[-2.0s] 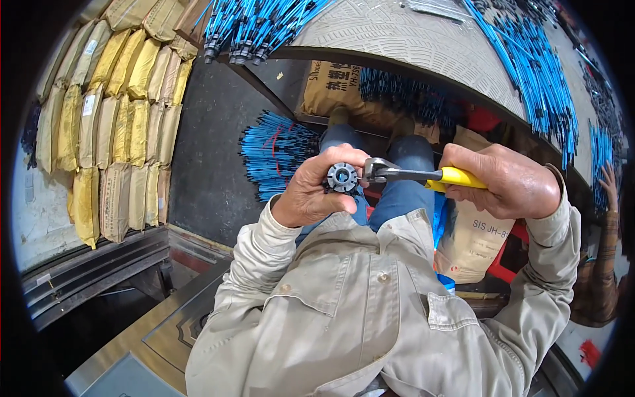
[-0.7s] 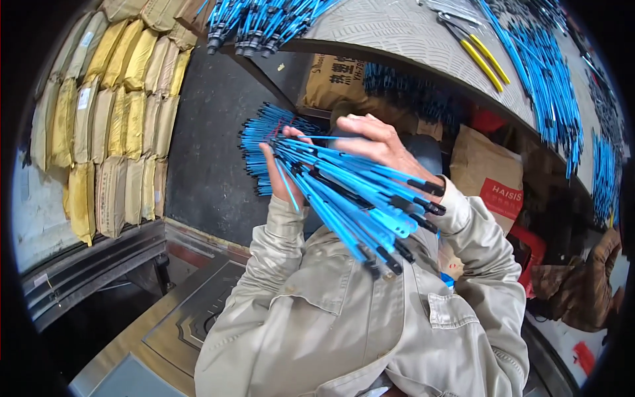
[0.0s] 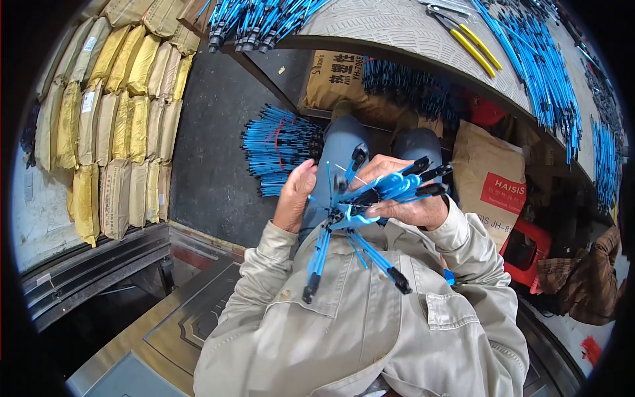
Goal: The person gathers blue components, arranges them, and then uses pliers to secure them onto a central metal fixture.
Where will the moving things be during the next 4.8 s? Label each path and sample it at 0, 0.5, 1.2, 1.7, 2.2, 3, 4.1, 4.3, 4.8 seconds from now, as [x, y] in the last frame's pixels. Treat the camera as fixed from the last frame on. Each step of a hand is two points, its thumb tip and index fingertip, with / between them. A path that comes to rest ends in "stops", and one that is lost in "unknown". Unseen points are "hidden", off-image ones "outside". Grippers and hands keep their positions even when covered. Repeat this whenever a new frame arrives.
blue umbrella rib assembly: [362, 203] [367, 217] [363, 236] [360, 215] [356, 211] [356, 207] [352, 210] [353, 211] [374, 213]
left hand: [314, 174]/[319, 169] [356, 220]/[350, 207] [350, 242]/[358, 227] [342, 211]/[341, 205] [340, 211]/[340, 204] [348, 202]/[342, 195] [296, 179]/[291, 176] [329, 195]/[324, 184] [366, 196]/[362, 184]
right hand: [368, 220]/[359, 188] [375, 225]/[376, 201] [376, 258]/[375, 240] [386, 224]/[387, 216] [370, 214]/[379, 207] [364, 205]/[373, 200] [383, 240]/[394, 235] [372, 211]/[384, 212] [372, 194]/[377, 196]

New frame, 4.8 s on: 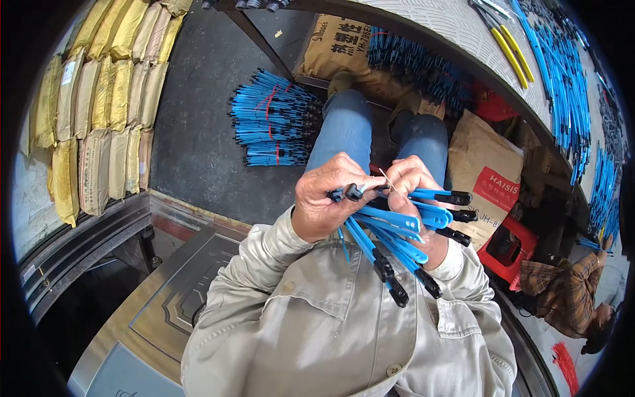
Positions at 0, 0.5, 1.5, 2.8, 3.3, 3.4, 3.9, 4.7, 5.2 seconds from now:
blue umbrella rib assembly: [387, 218] [387, 219] [339, 188] [347, 185] [364, 200] [365, 204] [368, 203] [360, 166] [343, 149]
left hand: [377, 196]/[377, 183] [374, 202]/[379, 186] [328, 173]/[331, 174] [332, 171]/[336, 178] [349, 198]/[350, 196] [342, 208]/[345, 205] [346, 216]/[345, 214] [338, 185]/[355, 157] [322, 164]/[348, 139]
right hand: [388, 199]/[392, 200] [390, 197]/[392, 202] [345, 159]/[345, 161] [362, 185]/[367, 162] [384, 195]/[384, 179] [384, 202]/[378, 187] [387, 201]/[387, 185] [411, 173]/[385, 88] outside

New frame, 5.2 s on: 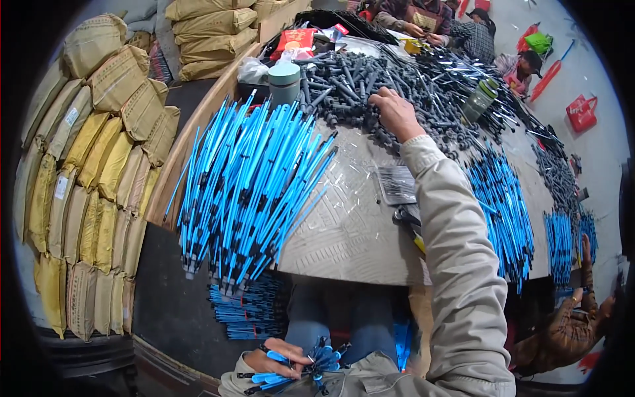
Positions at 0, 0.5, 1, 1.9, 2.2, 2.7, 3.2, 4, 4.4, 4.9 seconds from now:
blue umbrella rib assembly: [308, 367] [308, 368] outside outside outside outside outside outside outside outside
grey slotted plastic hub: hidden [412, 145] [353, 352] outside [344, 392] outside outside outside outside outside
left hand: [295, 378]/[310, 361] [302, 381]/[316, 361] outside/[320, 391] outside/[340, 390] outside/[344, 385] outside/[349, 395] outside outside outside/[334, 390] outside
right hand: [381, 105]/[376, 102] [415, 151]/[411, 154] [364, 353]/[363, 346] outside/[334, 384] [376, 381]/[354, 342] outside/[352, 386] [355, 396]/[351, 390] outside/[343, 395] outside/[347, 383] outside/[347, 395]

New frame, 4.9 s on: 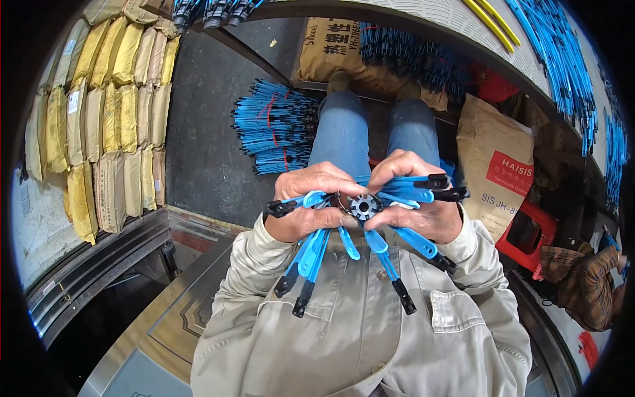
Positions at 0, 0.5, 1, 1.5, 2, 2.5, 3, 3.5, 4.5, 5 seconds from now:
blue umbrella rib assembly: [361, 218] [358, 227] [360, 230] [366, 225] [349, 140] [372, 160] [372, 175] [332, 216] [355, 215] [360, 212]
grey slotted plastic hub: [363, 206] [371, 214] [373, 220] [374, 218] [358, 122] [374, 165] [371, 176] [331, 209] [350, 208] [354, 207]
left hand: [354, 224]/[358, 191] [350, 222]/[351, 189] [351, 217]/[355, 203] [353, 209]/[357, 197] [316, 187]/[294, 140] [359, 180]/[363, 146] [372, 187]/[362, 155] [344, 242]/[349, 200] [376, 227]/[362, 195] [376, 213]/[366, 190]
right hand: [366, 233]/[376, 181] [378, 235]/[376, 200] [381, 242]/[380, 209] [385, 233]/[381, 198] [353, 150]/[364, 124] [368, 187]/[387, 164] [404, 211]/[395, 165] [353, 227]/[350, 215] [360, 216]/[370, 210] [365, 206]/[373, 203]

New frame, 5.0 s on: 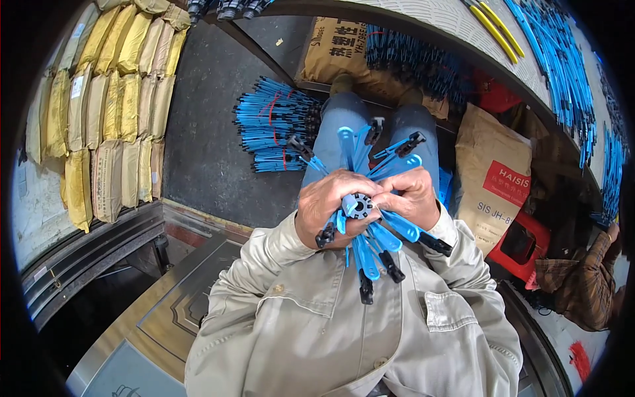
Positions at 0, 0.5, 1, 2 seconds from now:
yellow-handled pliers: [492, 23] [492, 23] [509, 39] [437, 176]
blue umbrella rib assembly: [363, 210] [358, 153] [386, 154] [368, 206]
grey slotted plastic hub: [357, 205] [352, 157] [377, 167] [367, 207]
left hand: [380, 211]/[371, 189] [373, 173]/[365, 161] [399, 188]/[397, 164] [377, 219]/[383, 203]
right hand: [368, 205]/[376, 203] [469, 68]/[475, 67] [492, 56]/[495, 59] [452, 154]/[435, 138]

